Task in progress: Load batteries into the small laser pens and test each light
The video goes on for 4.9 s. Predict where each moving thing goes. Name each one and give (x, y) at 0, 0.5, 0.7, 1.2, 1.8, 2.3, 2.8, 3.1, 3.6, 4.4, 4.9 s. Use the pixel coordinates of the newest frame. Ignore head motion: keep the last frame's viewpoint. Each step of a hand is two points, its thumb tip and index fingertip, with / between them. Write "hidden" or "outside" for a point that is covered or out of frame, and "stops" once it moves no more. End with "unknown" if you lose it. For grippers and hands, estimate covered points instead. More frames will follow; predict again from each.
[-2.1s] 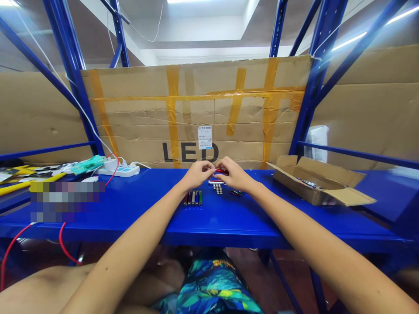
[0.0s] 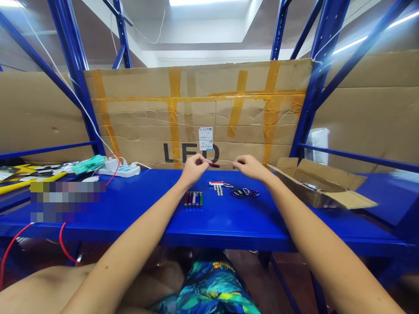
red laser pen: (213, 165) (198, 162) (199, 165) (214, 174) (214, 172) (215, 171) (213, 172) (210, 171) (217, 168) (216, 171) (216, 173)
red carabiner clip: (236, 194) (233, 189) (232, 188) (229, 183) (221, 175) (221, 171) hidden hidden hidden hidden hidden
left hand: (209, 164)/(206, 165) (199, 158)/(200, 157) (203, 158)/(203, 159) (221, 177)/(225, 177) (217, 173)/(217, 174) (216, 173)/(219, 167) (218, 173)/(218, 174) (215, 172)/(213, 173) (214, 169)/(215, 168) (191, 150)/(208, 156) (191, 150)/(209, 157)
right hand: (232, 165)/(234, 170) (233, 197)/(234, 195) (233, 197)/(235, 196) (220, 176)/(226, 179) (219, 171)/(225, 178) (222, 170)/(219, 175) (222, 172)/(219, 175) (221, 170)/(217, 172) (222, 170)/(216, 166) (218, 172)/(216, 176) (217, 173)/(218, 178)

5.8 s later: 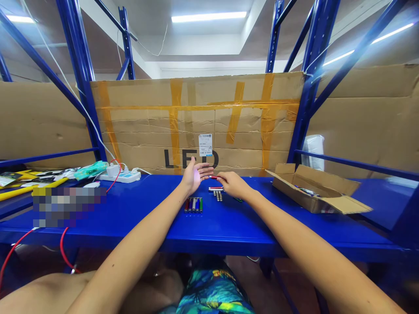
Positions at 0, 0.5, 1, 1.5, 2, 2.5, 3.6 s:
left hand: (193, 156)/(210, 164) (192, 157)/(210, 164) (192, 156)/(209, 164) (192, 156)/(209, 164) (193, 156)/(209, 165) (204, 160)/(210, 167) (210, 185)/(212, 185)
right hand: (217, 178)/(216, 183) (217, 177)/(215, 181) (218, 177)/(214, 179) (217, 177)/(214, 180) (218, 176)/(214, 179) (218, 176)/(215, 179) (225, 185)/(223, 186)

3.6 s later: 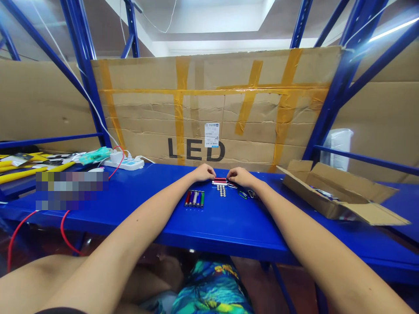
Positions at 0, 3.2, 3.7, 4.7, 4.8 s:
green laser pen: (202, 199) (202, 199) (202, 196) (235, 174) (234, 173)
left hand: (214, 179)/(216, 179) (197, 195)/(197, 198) (203, 187)/(204, 189) (217, 181)/(216, 185) (219, 180)/(218, 185)
right hand: (230, 179)/(227, 180) (236, 232)/(236, 238) (204, 198)/(204, 202) (234, 181)/(232, 180) (232, 178)/(232, 179)

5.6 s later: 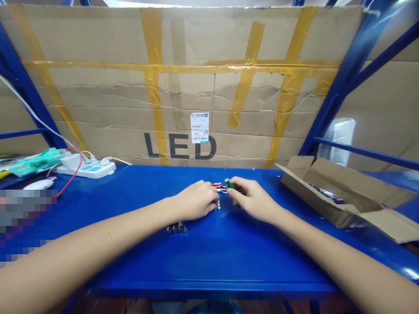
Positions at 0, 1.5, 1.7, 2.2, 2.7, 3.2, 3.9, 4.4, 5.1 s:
green laser pen: (230, 184) (226, 193) (226, 191) (228, 191) (227, 193) (227, 194) (231, 193) (228, 197) (227, 196)
left hand: (215, 205)/(214, 207) (222, 186)/(224, 189) (223, 189)/(225, 191) (206, 206)/(205, 207) (207, 209)/(209, 209) (222, 193)/(225, 195) (214, 211)/(212, 212) (224, 191)/(225, 193) (196, 209)/(195, 210)
right hand: (227, 188)/(231, 195) (224, 199)/(221, 199) (224, 198)/(220, 196) (228, 195)/(222, 195) (228, 198)/(222, 199) (227, 199)/(221, 198) (229, 197)/(222, 196) (226, 202)/(223, 203) (226, 201)/(222, 200)

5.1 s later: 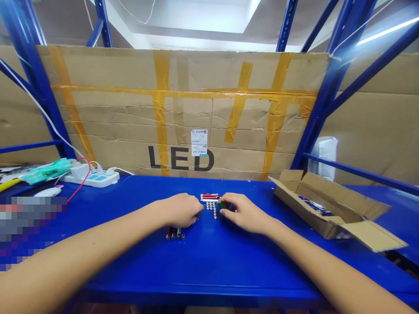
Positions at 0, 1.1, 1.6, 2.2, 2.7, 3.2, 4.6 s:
green laser pen: (223, 206) (226, 207) (226, 202) (229, 200) (226, 199) (225, 197) (224, 201)
left hand: (194, 217)/(193, 219) (214, 202)/(213, 203) (214, 204)/(215, 205) (218, 199)/(218, 199) (220, 201)/(221, 200) (221, 199)/(221, 199) (222, 204)/(225, 205)
right hand: (221, 211)/(218, 209) (221, 209)/(210, 206) (227, 204)/(226, 204) (225, 204)/(224, 200) (227, 197)/(223, 204) (228, 197)/(224, 200) (225, 199)/(235, 211)

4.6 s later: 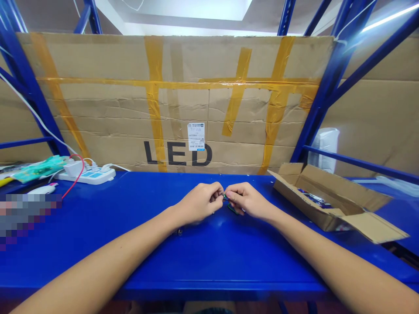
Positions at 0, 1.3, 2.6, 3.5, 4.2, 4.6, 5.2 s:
green laser pen: (221, 195) (190, 180) (211, 191) (216, 194) (215, 195) stops
green carabiner clip: (231, 208) (228, 210) (221, 193) (224, 193) (225, 192) (223, 191) (220, 190)
left hand: (220, 199)/(223, 199) (196, 164)/(197, 168) (218, 192)/(221, 194) (216, 196)/(224, 185) (220, 194)/(217, 194) (219, 194)/(214, 196) (218, 194)/(217, 194)
right hand: (223, 193)/(232, 205) (233, 211)/(231, 216) (221, 190)/(223, 193) (229, 193)/(229, 198) (227, 192)/(228, 197) (226, 193)/(227, 197) (225, 194)/(225, 198)

